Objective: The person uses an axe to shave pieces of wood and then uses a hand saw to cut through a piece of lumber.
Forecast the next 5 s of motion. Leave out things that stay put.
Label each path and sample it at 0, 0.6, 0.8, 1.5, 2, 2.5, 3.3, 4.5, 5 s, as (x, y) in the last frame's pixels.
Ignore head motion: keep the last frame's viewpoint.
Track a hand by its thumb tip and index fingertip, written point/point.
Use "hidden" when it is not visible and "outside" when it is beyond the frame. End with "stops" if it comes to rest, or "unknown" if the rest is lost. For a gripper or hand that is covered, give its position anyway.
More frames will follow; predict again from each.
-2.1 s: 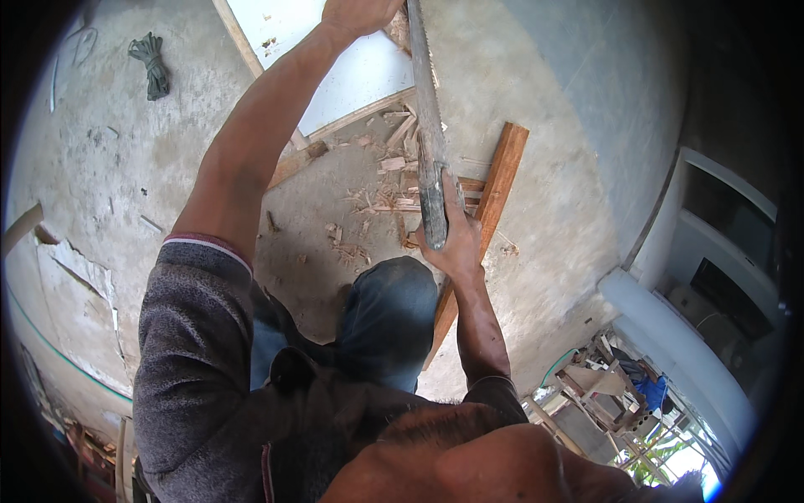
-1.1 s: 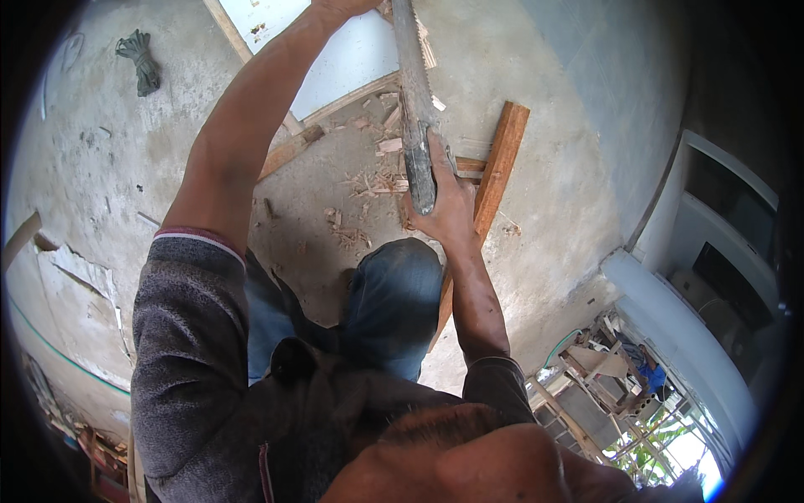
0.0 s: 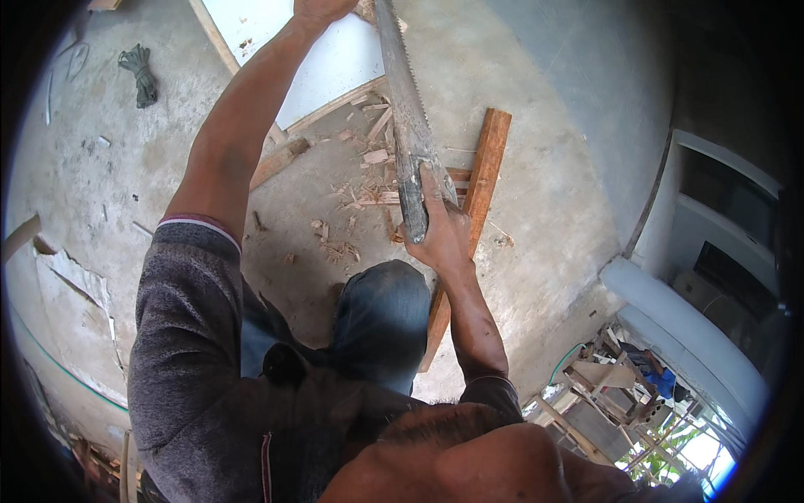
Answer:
hand saw: (411, 126) (394, 64) (403, 66) (398, 44) (398, 81) (390, 47) (398, 88) (408, 69) (395, 42)
short shaved wooden stick: (363, 10) outside outside outside outside outside outside outside outside
right hand: (407, 218)/(427, 161) (396, 159)/(410, 91) (398, 172)/(421, 109) (385, 156)/(406, 89) (374, 187)/(397, 120) (371, 147)/(396, 82) (395, 185)/(414, 118) (418, 155)/(430, 91) (410, 134)/(418, 72)

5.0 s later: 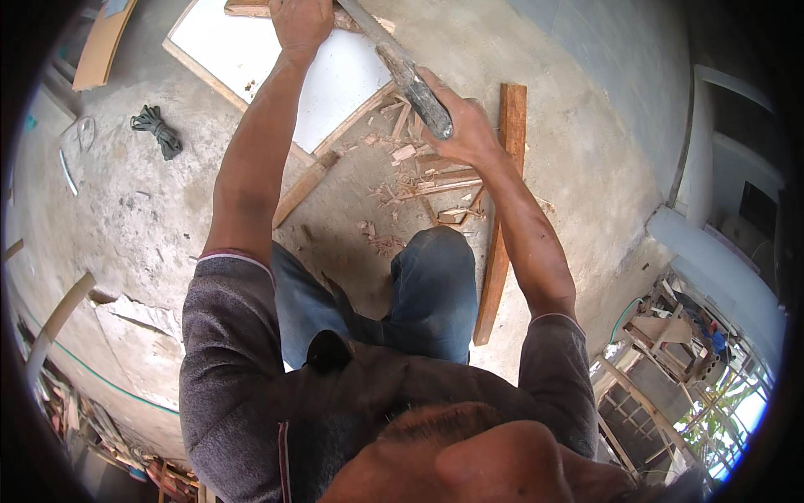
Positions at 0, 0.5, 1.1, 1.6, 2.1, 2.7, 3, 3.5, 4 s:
hand saw: (389, 48) (410, 88) (406, 73) (411, 85) (397, 62) (416, 82) (419, 83) (381, 43) (384, 52)
short shaved wooden stick: (308, 14) (321, 13) (330, 16) (333, 22) (342, 24) (345, 23) (344, 23) (323, 20) (302, 18)
right hand: (428, 133)/(421, 71) (432, 167)/(429, 103) (432, 147)/(427, 86) (444, 174)/(435, 110) (424, 138)/(416, 74) (438, 156)/(437, 96) (441, 156)/(439, 97) (408, 119)/(401, 60) (414, 131)/(408, 73)

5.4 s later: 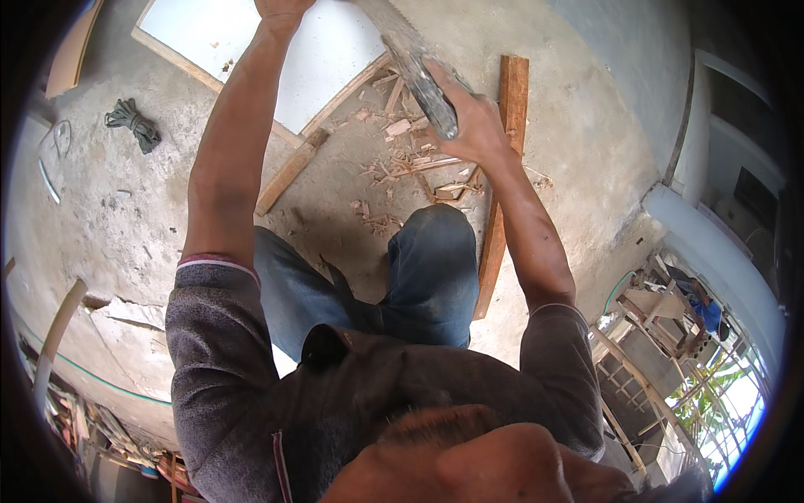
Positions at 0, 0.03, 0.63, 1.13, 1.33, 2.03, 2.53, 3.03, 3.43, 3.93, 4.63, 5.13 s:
hand saw: (404, 44) (383, 23) (399, 48) (420, 76) (392, 34) (415, 58) (431, 73) (436, 88) (448, 64) (411, 102) (391, 68) (399, 93)
short shaved wooden stick: hidden hidden outside hidden hidden hidden hidden (338, 2) outside outside (345, 28) (333, 23)
left hand: outside outside outside outside outside outside outside outside outside outside (339, 55)/(326, 23) (333, 44)/(314, 15)
right hand: (428, 127)/(421, 60) (412, 107)/(401, 40) (433, 132)/(426, 70) (439, 153)/(437, 89) (418, 115)/(413, 49) (448, 142)/(440, 80) (455, 148)/(450, 89) (456, 161)/(455, 105) (464, 135)/(479, 83) (432, 197)/(441, 147) (411, 147)/(408, 91) (420, 168)/(410, 119)

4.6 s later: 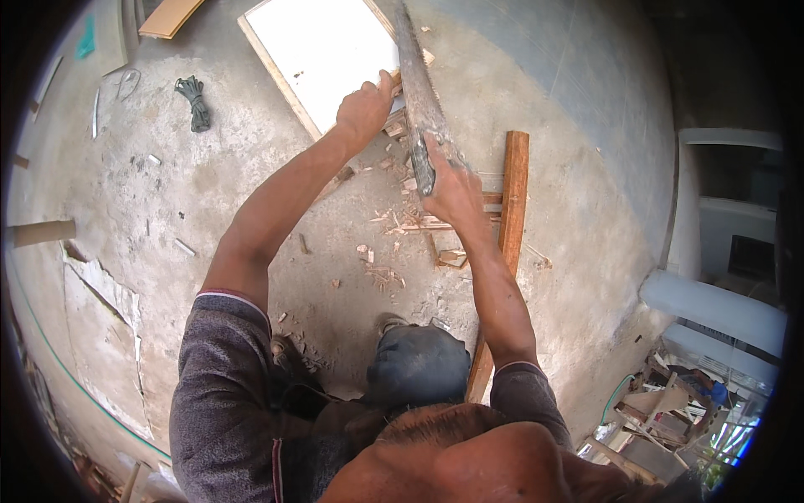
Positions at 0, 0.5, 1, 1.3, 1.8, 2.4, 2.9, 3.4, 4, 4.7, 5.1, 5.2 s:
hand saw: (423, 107) (426, 125) (420, 86) (418, 90) (423, 128) (438, 132) (496, 165) (443, 155) (426, 137) (423, 141) (429, 111) (422, 114)
short shaved wooden stick: (392, 82) (383, 76) (390, 73) (393, 91) (397, 96) (396, 93) (399, 89) (389, 94) (399, 96) (400, 103) (407, 97) (399, 102)
left hand: (382, 102)/(379, 74) (380, 93)/(371, 66) (381, 90)/(372, 67) (388, 108)/(379, 85) (388, 109)/(380, 85) (390, 111)/(377, 92) (391, 108)/(374, 92) (383, 118)/(380, 83) (393, 118)/(389, 83) (391, 120)/(385, 83) (394, 125)/(390, 95) (393, 124)/(388, 93)
right hand: (428, 181)/(433, 128) (434, 201)/(432, 146) (424, 163)/(427, 109) (421, 168)/(427, 113) (425, 187)/(432, 132) (427, 183)/(444, 137) (485, 236)/(509, 198) (438, 230)/(460, 187) (423, 211)/(438, 163) (423, 193)/(437, 143) (423, 172)/(437, 123) (420, 174)/(435, 124)

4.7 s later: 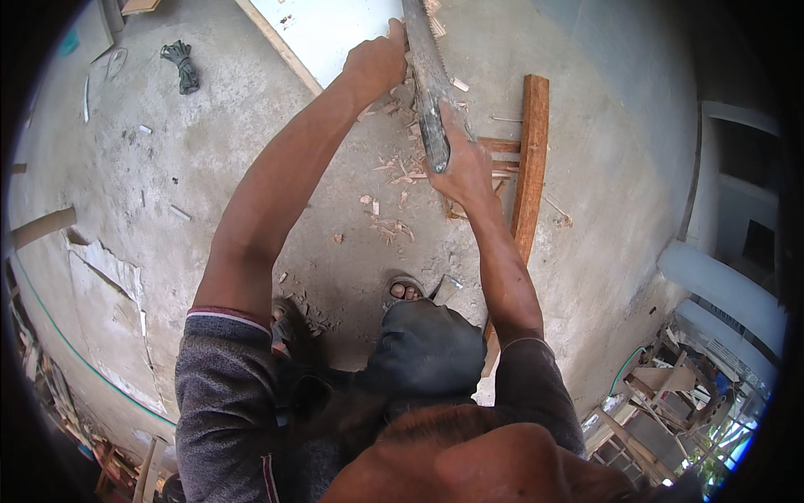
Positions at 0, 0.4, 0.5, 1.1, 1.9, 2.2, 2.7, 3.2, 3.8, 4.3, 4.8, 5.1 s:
hand saw: (431, 78) (437, 46) (429, 50) (427, 65) (437, 68) (436, 73) (439, 108) (448, 70) (500, 109) (490, 141) (483, 157) (483, 157)
short shaved wooden stick: (404, 40) (412, 35) (403, 40) (406, 44) (410, 50) (410, 56) (410, 50) (403, 51) (398, 21) (386, 86) (366, 206) (401, 211)
left hand: (395, 58)/(387, 21) (398, 64)/(393, 33) (397, 62)/(391, 31) (405, 68)/(391, 37) (401, 68)/(384, 28) (401, 66)/(385, 28) (400, 69)/(383, 32) (400, 69)/(380, 31) (389, 50)/(370, 24) (373, 119)/(368, 69) (373, 192)/(368, 183) (383, 213)/(375, 195)
right hand: (432, 136)/(447, 80) (431, 112)/(447, 60) (428, 115)/(444, 61) (422, 133)/(442, 80) (423, 132)/(448, 78) (426, 128)/(449, 75) (421, 168)/(446, 117) (434, 133)/(458, 87) (490, 170)/(511, 135) (498, 213)/(497, 199) (444, 239)/(463, 214) (408, 263)/(417, 234)

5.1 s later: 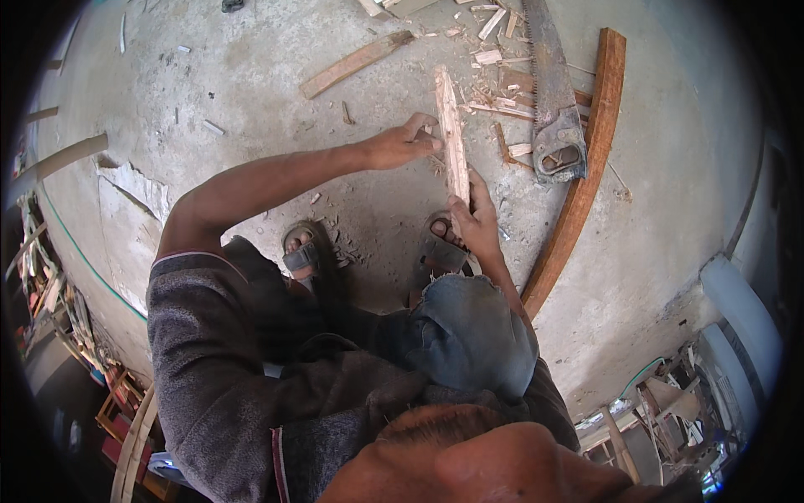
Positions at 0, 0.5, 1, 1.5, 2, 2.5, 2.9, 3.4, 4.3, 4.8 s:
short shaved wooden stick: (452, 141) (548, 212) (542, 190) (581, 212) (515, 179) (507, 165) (494, 139) (510, 144) (498, 84) (537, 91)
short gray square metal tube: (484, 232) (477, 219) (472, 207) (462, 119) (456, 116) (450, 116) (455, 116) (455, 92) (493, 44) (591, 95)
left hand: (432, 139)/(425, 121) (474, 260)/(485, 260) (480, 237)/(483, 235) (465, 143)/(477, 138) (448, 126)/(452, 109) (452, 127)/(457, 112) (450, 124)/(457, 112) (446, 106)/(448, 75) (508, 68)/(485, 24) (509, 109)/(519, 64)
right hand: (453, 199)/(467, 169) (534, 253)/(543, 231) (538, 248)/(547, 222) (559, 269)/(566, 233) (534, 236)/(544, 210) (536, 206)/(538, 181) (523, 151)/(520, 142) (541, 185)/(539, 157) (504, 82)/(529, 58) (581, 108)/(601, 73)

